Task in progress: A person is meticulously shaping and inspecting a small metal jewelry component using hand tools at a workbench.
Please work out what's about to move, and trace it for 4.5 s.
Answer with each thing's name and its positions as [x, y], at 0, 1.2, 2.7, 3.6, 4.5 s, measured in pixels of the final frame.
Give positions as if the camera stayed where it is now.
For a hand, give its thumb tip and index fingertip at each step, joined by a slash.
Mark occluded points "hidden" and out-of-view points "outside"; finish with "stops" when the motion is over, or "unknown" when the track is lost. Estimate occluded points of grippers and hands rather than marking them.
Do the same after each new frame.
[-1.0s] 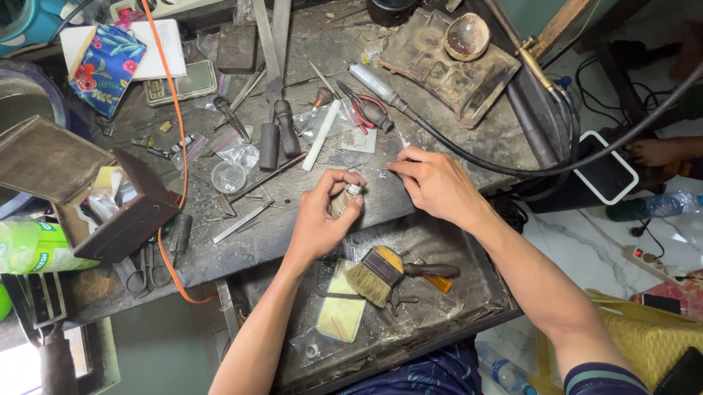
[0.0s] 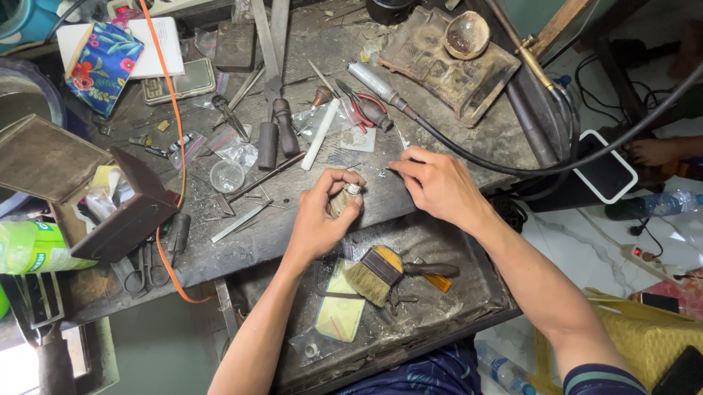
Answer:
right hand: [403, 173]/[395, 171] [403, 170]/[393, 167] [374, 194]/[360, 192] [377, 194]/[360, 191] [376, 197]/[359, 200]

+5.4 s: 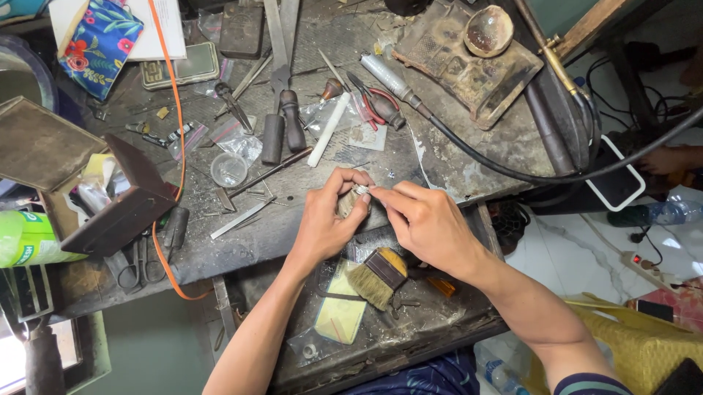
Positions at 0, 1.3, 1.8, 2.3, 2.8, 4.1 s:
right hand: [388, 198]/[372, 196] [395, 156]/[381, 151] [379, 140]/[375, 146] [376, 141]/[372, 146] [377, 139]/[372, 146] [405, 178]/[396, 177]

